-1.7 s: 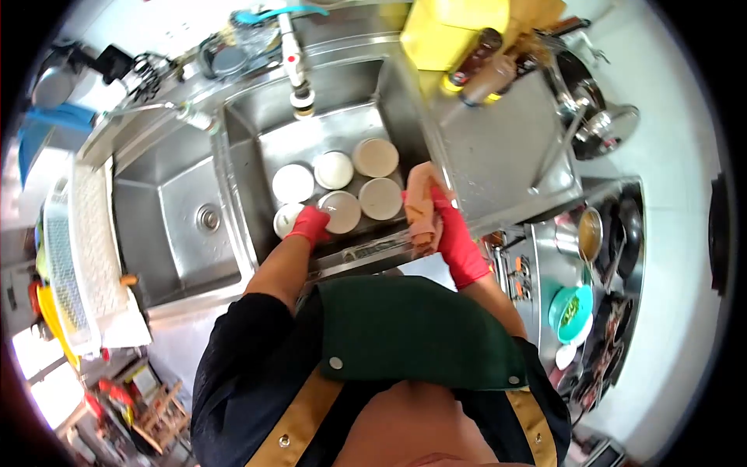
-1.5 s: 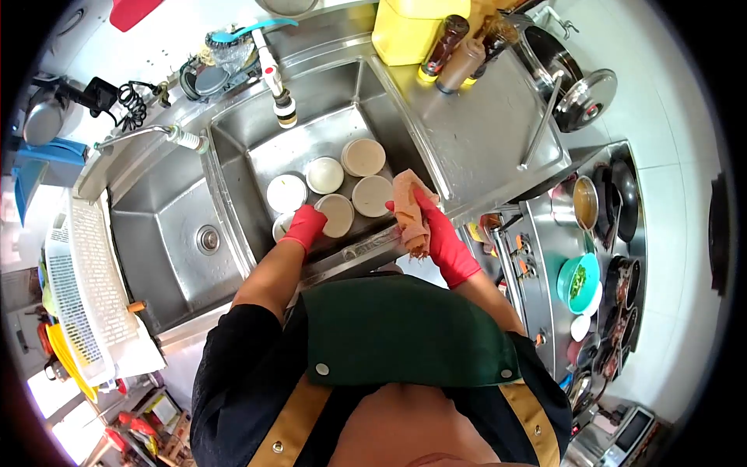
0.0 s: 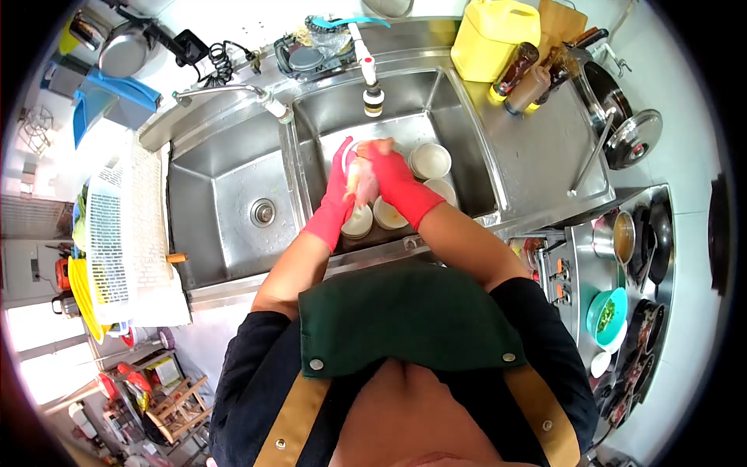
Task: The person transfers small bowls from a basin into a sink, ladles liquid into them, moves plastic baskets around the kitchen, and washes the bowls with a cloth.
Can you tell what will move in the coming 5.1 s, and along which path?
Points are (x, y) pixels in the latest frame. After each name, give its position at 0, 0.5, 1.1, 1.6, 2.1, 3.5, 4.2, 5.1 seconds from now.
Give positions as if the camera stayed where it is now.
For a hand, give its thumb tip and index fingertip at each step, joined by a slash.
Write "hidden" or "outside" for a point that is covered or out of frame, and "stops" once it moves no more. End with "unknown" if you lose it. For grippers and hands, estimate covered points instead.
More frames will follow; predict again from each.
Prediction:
pinkish-orange dishcloth: (363, 173) (358, 146) (364, 146) (359, 147) (346, 150) (292, 150) (412, 178) (447, 179)
small white bowl: (356, 161) (379, 177) (367, 139) (352, 151) (333, 153) (254, 216) (270, 206) hidden
left hand: (355, 156)/(353, 139) (365, 175)/(370, 149) (350, 135)/(349, 116) (339, 143)/(337, 124) (331, 141)/(327, 125) (270, 186)/(274, 175) (272, 210)/(267, 208) (383, 195)/(380, 178)
right hand: (358, 154)/(358, 160) (368, 153)/(360, 145) (355, 163)/(357, 155) (350, 166)/(348, 159) (354, 157)/(356, 144) (280, 150)/(275, 145) (407, 159)/(414, 154) (465, 155)/(441, 162)

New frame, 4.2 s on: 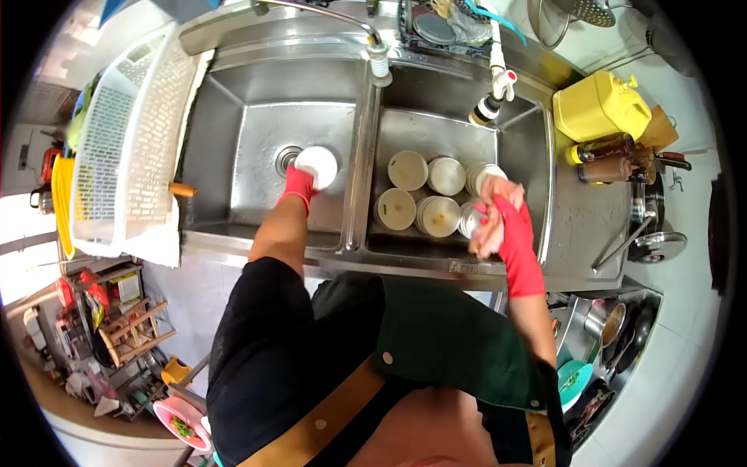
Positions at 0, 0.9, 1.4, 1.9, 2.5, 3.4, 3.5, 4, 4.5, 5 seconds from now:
pinkish-orange dishcloth: (493, 212) (520, 226) (560, 242) (541, 196) (458, 236) (531, 174) (489, 212) (523, 221) (507, 169) (610, 108)
small white bowl: (315, 167) hidden hidden hidden (331, 203) (331, 203) (331, 203) (331, 203) (331, 203) hidden
small white bowl: (440, 216) (440, 216) (441, 217) (481, 172) (455, 163) (499, 205) (490, 178) (474, 200) (312, 143) (317, 191)
left hand: (310, 167)/(303, 163) (443, 204)/(444, 185) (441, 207)/(439, 199) (475, 179)/(473, 161) (444, 169)/(430, 134) (505, 204)/(511, 190) (506, 178)/(502, 158) (482, 184)/(475, 162) (307, 163)/(302, 143) (320, 201)/(313, 193)
right hand: (500, 194)/(500, 187) (546, 213)/(520, 206) (574, 231)/(560, 229) (535, 220)/(542, 204) (452, 183)/(441, 172) (537, 167)/(510, 142) (499, 150)/(473, 134) (534, 157)/(489, 155) (519, 152)/(507, 145) (624, 93)/(639, 87)

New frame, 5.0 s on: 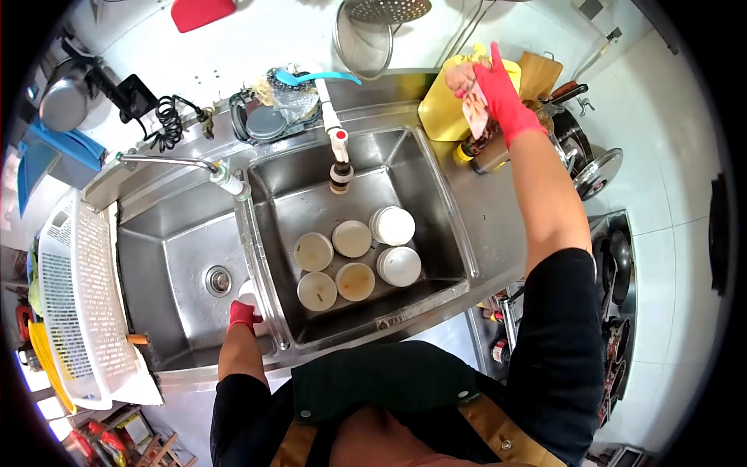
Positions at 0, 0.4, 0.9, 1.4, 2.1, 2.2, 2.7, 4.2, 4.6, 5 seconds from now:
pinkish-orange dishcloth: (469, 91) (460, 86) (436, 185) (434, 268) (306, 268) (304, 262) (328, 276) (328, 309) (318, 257) (309, 286)
small white bowl: (250, 298) hidden hidden hidden (252, 324) stops
small white bowl: (316, 291) (316, 291) (319, 290) (317, 255) (327, 284) (314, 271) (335, 254) (307, 263) (350, 297) (249, 278)
left hand: (253, 307)/(246, 302) (228, 260)/(214, 252) (315, 287)/(307, 284) (312, 266)/(308, 260) (314, 290)/(307, 252) (307, 282)/(296, 239) (319, 252)/(312, 230) (298, 252)/(285, 229) (340, 286)/(338, 251) (241, 276)/(238, 261)
right hand: (476, 67)/(491, 49) (467, 61)/(466, 39) (445, 161)/(440, 137) (432, 262)/(429, 251) (315, 265)/(310, 257) (320, 263)/(313, 257) (324, 293)/(325, 281) (362, 248)/(326, 231) (333, 234)/(302, 259) (311, 254)/(301, 262)

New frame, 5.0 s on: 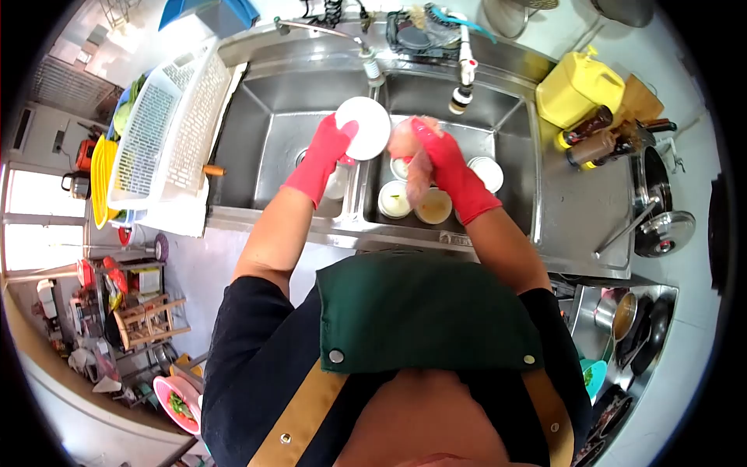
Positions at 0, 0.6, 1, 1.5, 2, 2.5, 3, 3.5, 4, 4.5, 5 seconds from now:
pinkish-orange dishcloth: (410, 149) (481, 198) (514, 204) (536, 222) (460, 138) (433, 139) (439, 165) (431, 185) (487, 157) (462, 149) (429, 167)
small white bowl: (362, 127) (334, 178) stops
small white bowl: (394, 200) (394, 200) (399, 199) (398, 199) (420, 135) (427, 143) (448, 138) (445, 135) (459, 152) (439, 117) (401, 140)
left hand: (355, 127)/(355, 119) (317, 171)/(318, 170) (396, 180)/(391, 177) (397, 180)/(392, 183) (414, 143)/(411, 132) (420, 149)/(422, 127) (435, 127)/(433, 120) (440, 131)/(433, 109) (469, 146)/(474, 143) (428, 107)/(423, 101) (400, 129)/(399, 134)
right hand: (424, 122)/(411, 129) (497, 177)/(496, 178) (525, 193)/(523, 190) (546, 211)/(540, 208) (461, 151)/(460, 131) (437, 147)/(436, 133) (433, 143)/(427, 158) (429, 157)/(428, 150) (475, 111)/(457, 113) (483, 110)/(463, 96) (427, 112)/(405, 126)

